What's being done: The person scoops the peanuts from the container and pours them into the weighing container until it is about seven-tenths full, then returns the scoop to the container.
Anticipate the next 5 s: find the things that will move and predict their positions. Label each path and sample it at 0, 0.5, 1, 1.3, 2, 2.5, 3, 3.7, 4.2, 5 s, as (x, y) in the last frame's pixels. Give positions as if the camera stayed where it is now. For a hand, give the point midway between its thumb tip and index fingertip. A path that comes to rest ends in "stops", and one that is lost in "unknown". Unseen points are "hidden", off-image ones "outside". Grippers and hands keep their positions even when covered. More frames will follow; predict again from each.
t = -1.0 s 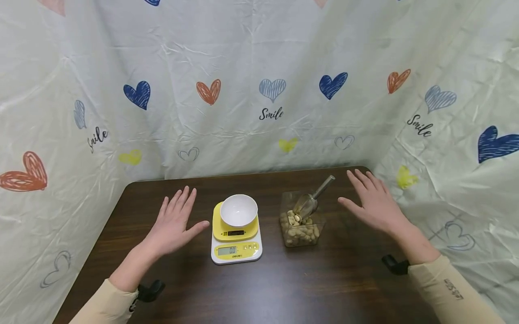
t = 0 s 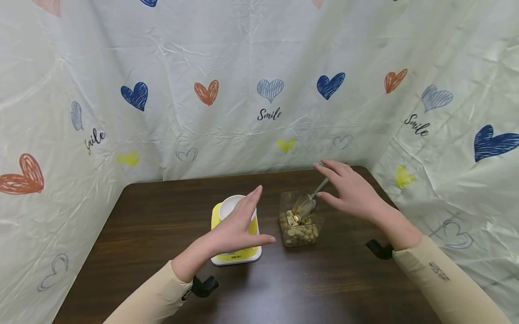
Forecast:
left hand: (274, 212) (295, 209) (299, 209) stops
right hand: (324, 181) (317, 191) (321, 195) (321, 195) (316, 200) (315, 201) (314, 203) (313, 207) (315, 207) (317, 200)

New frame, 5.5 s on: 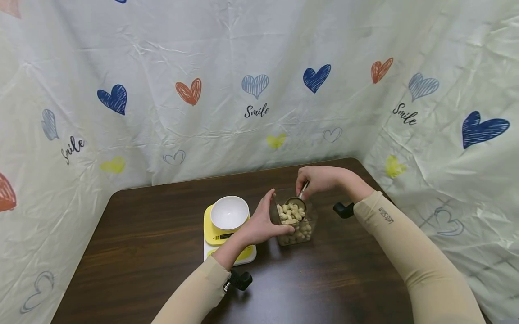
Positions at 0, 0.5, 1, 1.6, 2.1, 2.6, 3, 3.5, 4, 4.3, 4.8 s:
metal scoop: (297, 204) (296, 205) (297, 201) (297, 197) (298, 195) (300, 194) (301, 192) (301, 192) (301, 194) (300, 195) (285, 190)
right hand: (307, 199) (307, 199) (309, 194) (310, 189) (311, 186) (313, 185) (315, 182) (317, 181) (318, 185) (319, 186) (307, 184)

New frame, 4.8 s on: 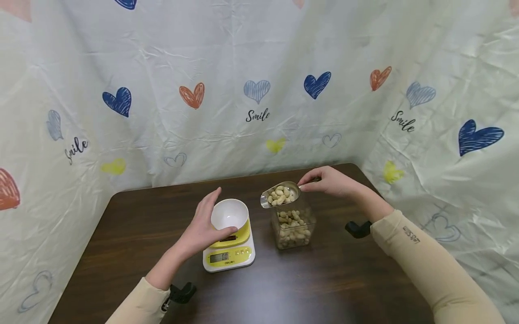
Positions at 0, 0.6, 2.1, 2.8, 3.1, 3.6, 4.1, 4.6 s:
metal scoop: (285, 193) (263, 194) (256, 196) (287, 187) (301, 191) (299, 199) (296, 203) (294, 208)
left hand: (236, 209) (228, 217) (230, 217) (248, 207) (273, 211) (288, 212) stops
right hand: (307, 188) (285, 189) (275, 190) (309, 179) (321, 182) (317, 190) (310, 194) (306, 201)

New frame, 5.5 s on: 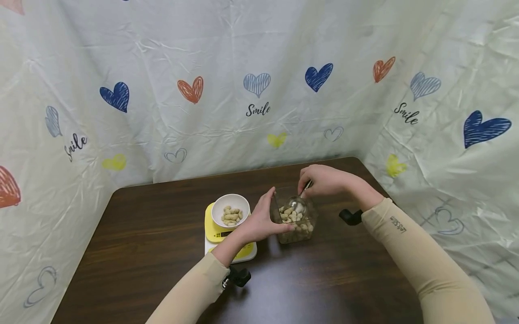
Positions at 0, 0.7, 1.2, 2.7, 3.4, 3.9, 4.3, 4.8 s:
metal scoop: (297, 205) (298, 201) (298, 200) (300, 200) (300, 200) (300, 197) (301, 195) (305, 192)
right hand: (309, 197) (311, 193) (313, 191) (315, 191) (315, 192) (316, 187) (318, 185) (323, 183)

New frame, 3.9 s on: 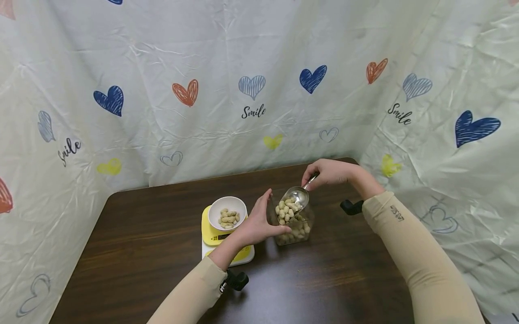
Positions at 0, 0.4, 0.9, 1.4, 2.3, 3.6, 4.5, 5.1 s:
metal scoop: (296, 198) (297, 196) (301, 193) (302, 195) (277, 192) (242, 195) (273, 181) (296, 186)
left hand: (287, 207) (287, 207) (288, 208) (286, 207) (226, 208) (227, 214) (228, 208) (265, 207)
right hand: (312, 188) (314, 186) (319, 183) (320, 186) (298, 184) (260, 186) (294, 173) (319, 178)

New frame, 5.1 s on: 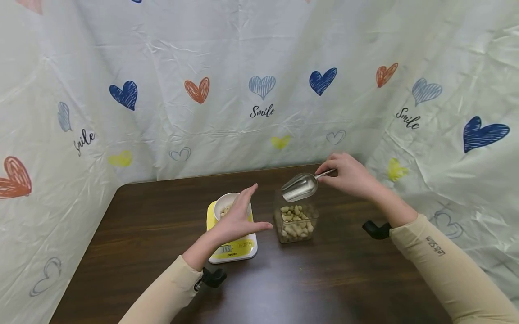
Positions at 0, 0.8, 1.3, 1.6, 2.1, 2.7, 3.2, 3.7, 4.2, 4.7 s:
metal scoop: (302, 185) (299, 197) (299, 204) (299, 205) (299, 206) (301, 207) (298, 207) (299, 204) (299, 202) (300, 198)
left hand: (271, 204) (292, 204) stops
right hand: (325, 178) (314, 188) (312, 197) (311, 198) (311, 198) (313, 200) (311, 199) (314, 196) (314, 192) (314, 189)

